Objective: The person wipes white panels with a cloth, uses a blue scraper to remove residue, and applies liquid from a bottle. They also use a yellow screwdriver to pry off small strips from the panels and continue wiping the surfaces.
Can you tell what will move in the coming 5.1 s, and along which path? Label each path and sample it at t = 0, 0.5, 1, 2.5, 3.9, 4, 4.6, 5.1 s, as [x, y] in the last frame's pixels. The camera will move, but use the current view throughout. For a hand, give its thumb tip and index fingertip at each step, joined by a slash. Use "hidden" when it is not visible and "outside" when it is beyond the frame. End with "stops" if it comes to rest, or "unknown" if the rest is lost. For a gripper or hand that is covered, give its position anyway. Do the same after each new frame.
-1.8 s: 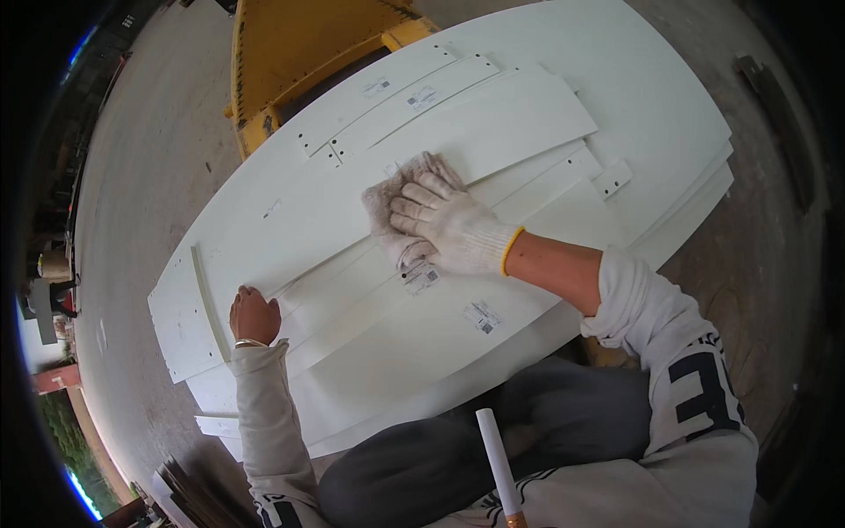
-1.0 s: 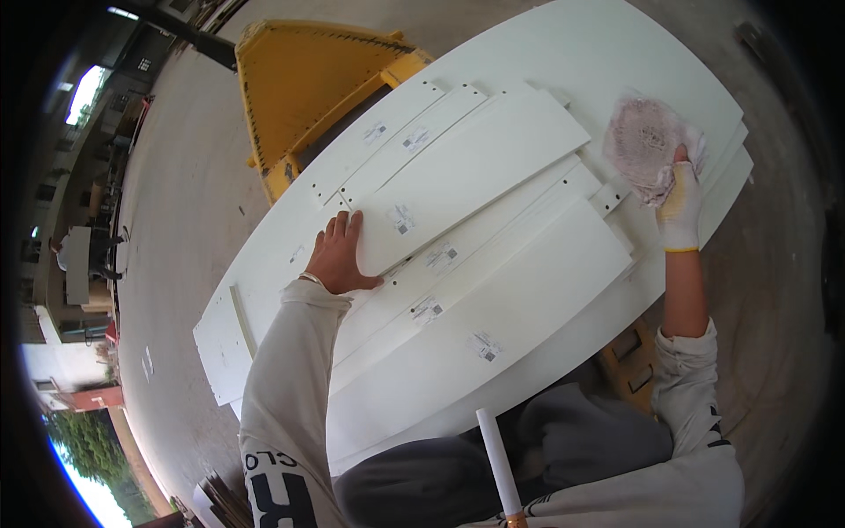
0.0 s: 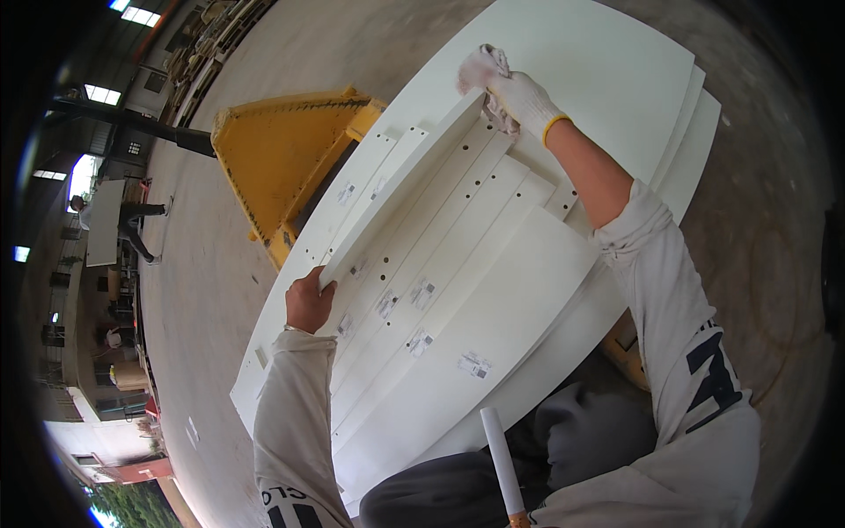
pinkish-white wiping cloth: [486, 79] [486, 82] [480, 91] [601, 146] [686, 286] [684, 286] hidden hidden
long white panel: [376, 214] [368, 238] [376, 247] [374, 244] [364, 258] stops
long white panel: [452, 370] [452, 370] [452, 370] [452, 370] [410, 341] [417, 356] [426, 364] [411, 371]
left hand: [333, 285]/[328, 269] [330, 292]/[322, 283] [339, 296]/[333, 287] [325, 249]/[320, 258] [367, 331]/[368, 333] [376, 333]/[380, 338] [408, 381]/[398, 359] [442, 407]/[414, 391]
right hand: [486, 82]/[488, 90] [478, 104]/[482, 84] [490, 108]/[493, 89] [640, 138]/[624, 123] [725, 278]/[704, 253] [723, 280]/[702, 258] unknown

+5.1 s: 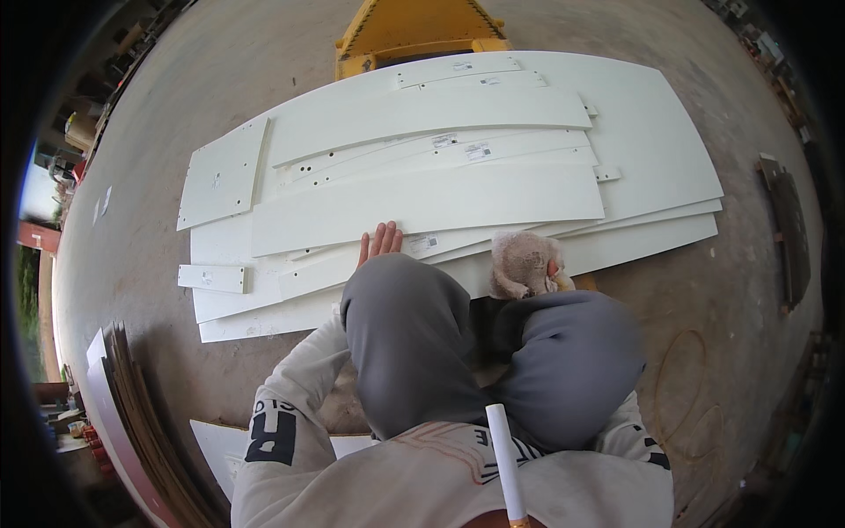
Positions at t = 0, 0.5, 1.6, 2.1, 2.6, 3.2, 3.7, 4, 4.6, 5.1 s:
blue hand scraper: hidden hidden [631, 277] [635, 341] [685, 278] [602, 209] [596, 160] [600, 154] [569, 150] [575, 148]
long white panel: [422, 202] [440, 200] [454, 207] stops
left hand: [408, 260]/[401, 228] [432, 214]/[432, 186] [502, 198]/[512, 169] [521, 191]/[532, 166] [493, 215]/[501, 184] [421, 246]/[439, 215] [421, 246]/[441, 215] [434, 260]/[435, 220] [439, 267]/[434, 226] [439, 267]/[435, 226]

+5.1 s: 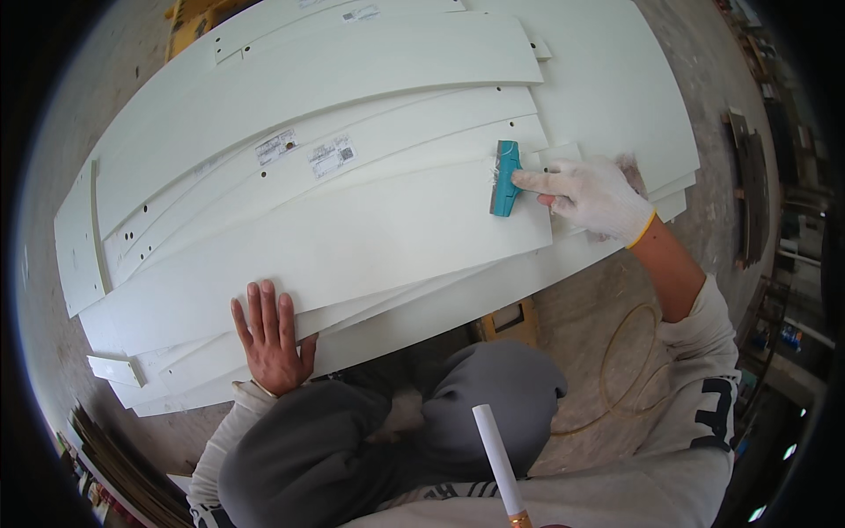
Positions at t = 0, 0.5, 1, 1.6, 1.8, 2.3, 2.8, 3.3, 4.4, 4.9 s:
blue hand scraper: [507, 180] [493, 186] [406, 196] [315, 219] [279, 231] [413, 254] [269, 254] [200, 326] [134, 276] [137, 274]
left hand: [308, 333]/[283, 293] [310, 332]/[284, 292] [309, 330]/[285, 288] [317, 330]/[292, 289] [308, 333]/[272, 299] [249, 353]/[202, 335] [215, 352]/[186, 331] [219, 350]/[196, 323] [249, 276]/[224, 240] [247, 252]/[214, 222]
right hand: [548, 198]/[517, 179] [547, 195]/[514, 179] [474, 195]/[437, 182] [386, 205]/[358, 195] [367, 206]/[331, 192] [573, 198]/[541, 168] [416, 199]/[374, 183] [406, 219]/[364, 197] [129, 278]/[125, 280] [124, 259]/[125, 279]

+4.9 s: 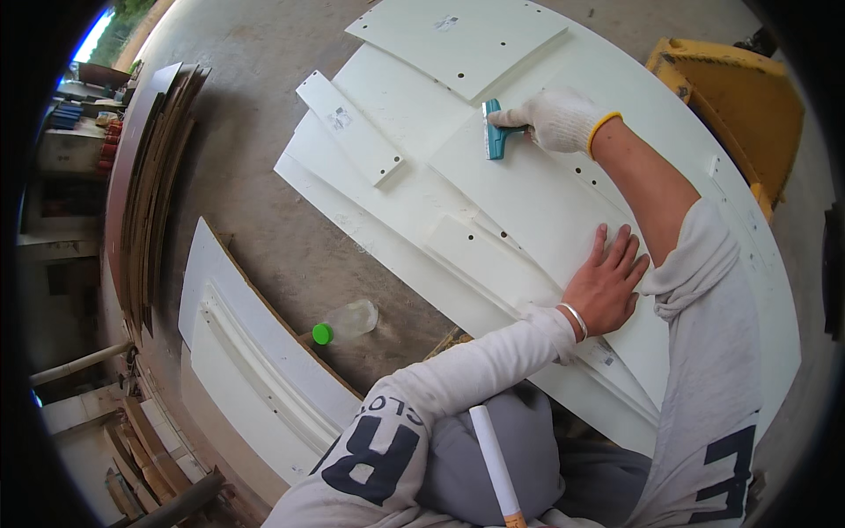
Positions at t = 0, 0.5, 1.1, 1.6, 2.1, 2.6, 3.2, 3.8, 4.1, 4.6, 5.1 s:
blue hand scraper: [495, 129] [449, 157] [572, 145] [684, 421] [678, 449] [678, 445] [658, 408] [648, 303] [677, 438] [571, 493] [590, 483]
left hand: [637, 295]/[645, 253] [643, 298]/[662, 258] [616, 291]/[630, 253] [530, 332]/[565, 301] [546, 338]/[592, 321] [526, 295]/[547, 261] [536, 301]/[555, 267] [527, 304]/[552, 276] [554, 340]/[589, 323] [618, 233]/[603, 203] [659, 286]/[652, 279]
right hand: [540, 126]/[502, 123] [485, 146]/[445, 149] [607, 190]/[584, 144] [680, 443]/[693, 419] [675, 469]/[688, 448] [680, 465]/[685, 447] [666, 433]/[665, 408] [656, 345]/[660, 311] [657, 458]/[684, 440] [562, 492]/[563, 496] [579, 483]/[583, 484]

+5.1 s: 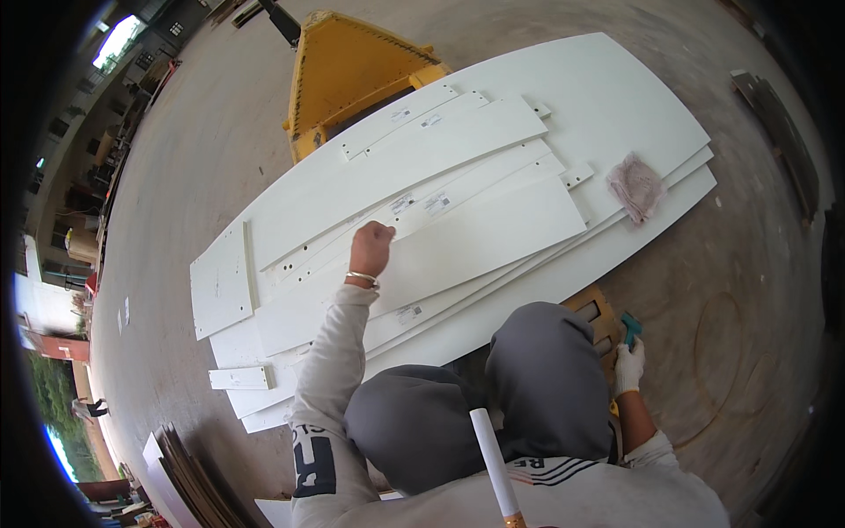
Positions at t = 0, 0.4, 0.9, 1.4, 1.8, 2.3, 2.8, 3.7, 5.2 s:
blue hand scraper: [631, 327] [641, 286] [473, 153] [528, 141] [562, 125] [589, 112] [531, 133] [512, 112] [264, 236]
left hand: [391, 243]/[390, 245] [410, 235]/[407, 227] [414, 210]/[400, 178] [415, 211]/[405, 178] [414, 211]/[404, 179] [553, 169]/[569, 138] [429, 218]/[417, 182] [433, 230]/[419, 186] [449, 211]/[448, 194]
right hand: [621, 342]/[633, 334] [632, 307]/[651, 286] [460, 177]/[478, 153] [505, 161]/[503, 153] [560, 142]/[563, 128] [588, 135]/[594, 118] [541, 147]/[540, 133] [537, 109]/[516, 108] [274, 223]/[267, 230]

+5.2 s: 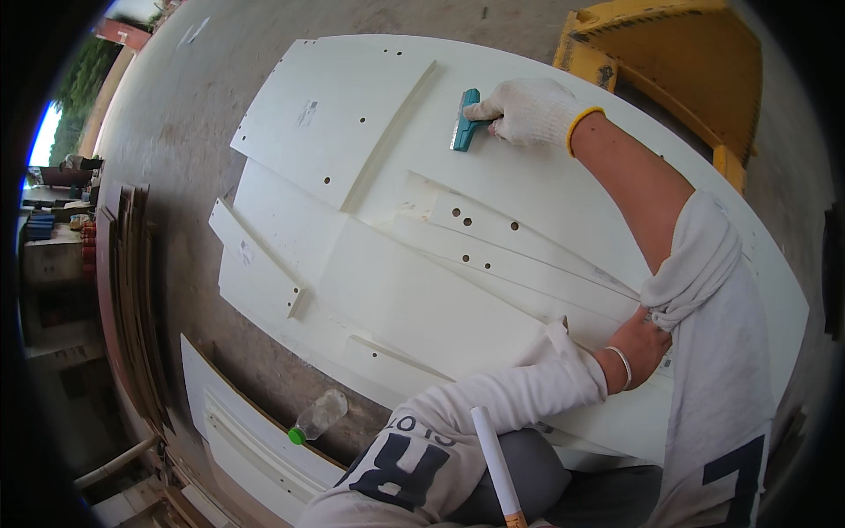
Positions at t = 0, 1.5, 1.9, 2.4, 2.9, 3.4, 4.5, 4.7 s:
blue hand scraper: [466, 121] [578, 202] [581, 244] [395, 145] [779, 277] [718, 390] [593, 260] [631, 278]
left hand: [653, 356]/[665, 335] [664, 319]/[679, 288] [664, 342]/[679, 313] [659, 340]/[674, 314] [644, 335]/[666, 299] [616, 347]/[639, 315] [503, 250]/[517, 214] [547, 235]/[560, 206]
right hand: [501, 125]/[476, 117] [606, 195]/[572, 188] [622, 262]/[589, 237] [440, 147]/[423, 141] [772, 298]/[776, 274] [711, 420]/[731, 389] [615, 287]/[600, 258] [641, 311]/[641, 275]

